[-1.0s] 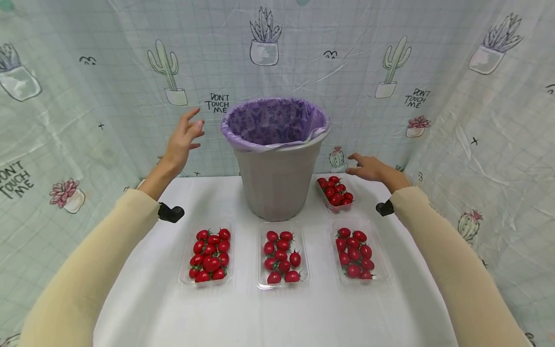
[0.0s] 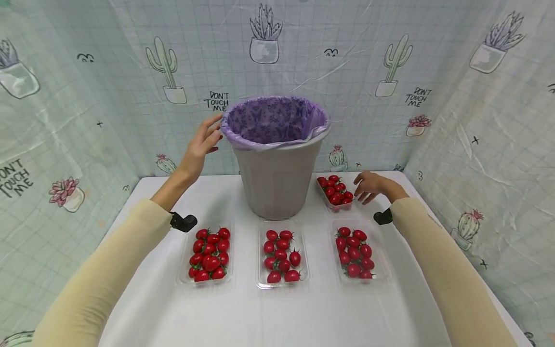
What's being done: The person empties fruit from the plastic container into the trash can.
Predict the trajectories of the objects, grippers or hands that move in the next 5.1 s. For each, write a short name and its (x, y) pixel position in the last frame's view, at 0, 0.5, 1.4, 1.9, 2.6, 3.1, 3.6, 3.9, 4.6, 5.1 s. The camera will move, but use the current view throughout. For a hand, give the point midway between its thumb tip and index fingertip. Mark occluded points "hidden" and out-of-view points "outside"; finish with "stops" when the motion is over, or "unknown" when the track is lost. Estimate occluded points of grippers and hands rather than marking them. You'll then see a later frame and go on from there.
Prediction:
clear plastic container: (335, 194) (335, 194) (337, 190) (341, 183) (347, 165) (354, 155) (364, 141) (370, 130) (364, 107) (342, 100)
bunch of red cherry tomatoes: (335, 190) (335, 190) (337, 186) (341, 180) (347, 164) (354, 154) (364, 141) (370, 131) (363, 108) (342, 102)
left hand: (218, 122) (225, 126) (235, 133) stops
right hand: (354, 189) (353, 193) (358, 186) (362, 176) (370, 157) (377, 142) (389, 127) (396, 115) (397, 90) (377, 78)

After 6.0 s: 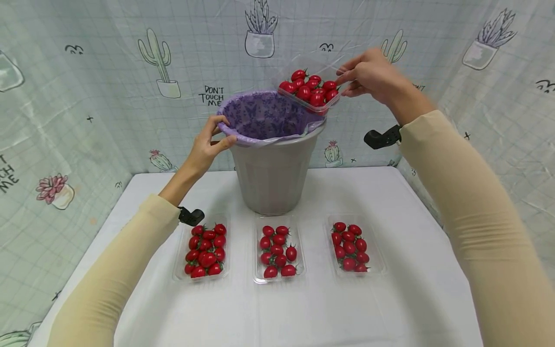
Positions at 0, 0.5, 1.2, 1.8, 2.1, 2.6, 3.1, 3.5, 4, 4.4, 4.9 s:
clear plastic container: (309, 88) (300, 88) (293, 95) (297, 93) stops
bunch of red cherry tomatoes: (310, 90) (300, 90) (294, 98) (299, 97) (302, 97) (304, 97) (305, 98) (304, 97) stops
right hand: (338, 71) (326, 79) (319, 81) (324, 74) (325, 70) (327, 66) (327, 64) (326, 63) stops

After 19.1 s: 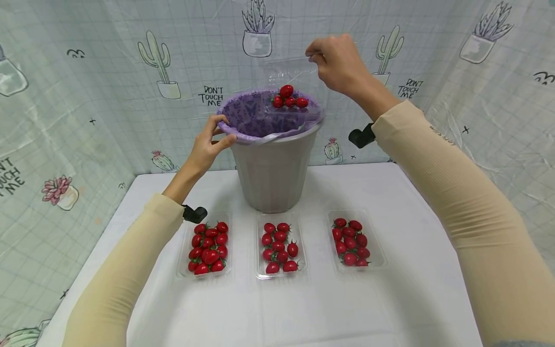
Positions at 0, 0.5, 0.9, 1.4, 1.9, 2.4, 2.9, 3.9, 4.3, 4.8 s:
clear plastic container: (294, 85) (292, 84) (293, 83) (293, 82) (292, 82) (292, 82) (292, 82) (295, 81) (313, 74) (344, 68)
right hand: (308, 52) (307, 52) (306, 51) (306, 51) (304, 51) (304, 51) (302, 49) (307, 49) (332, 40) (382, 50)

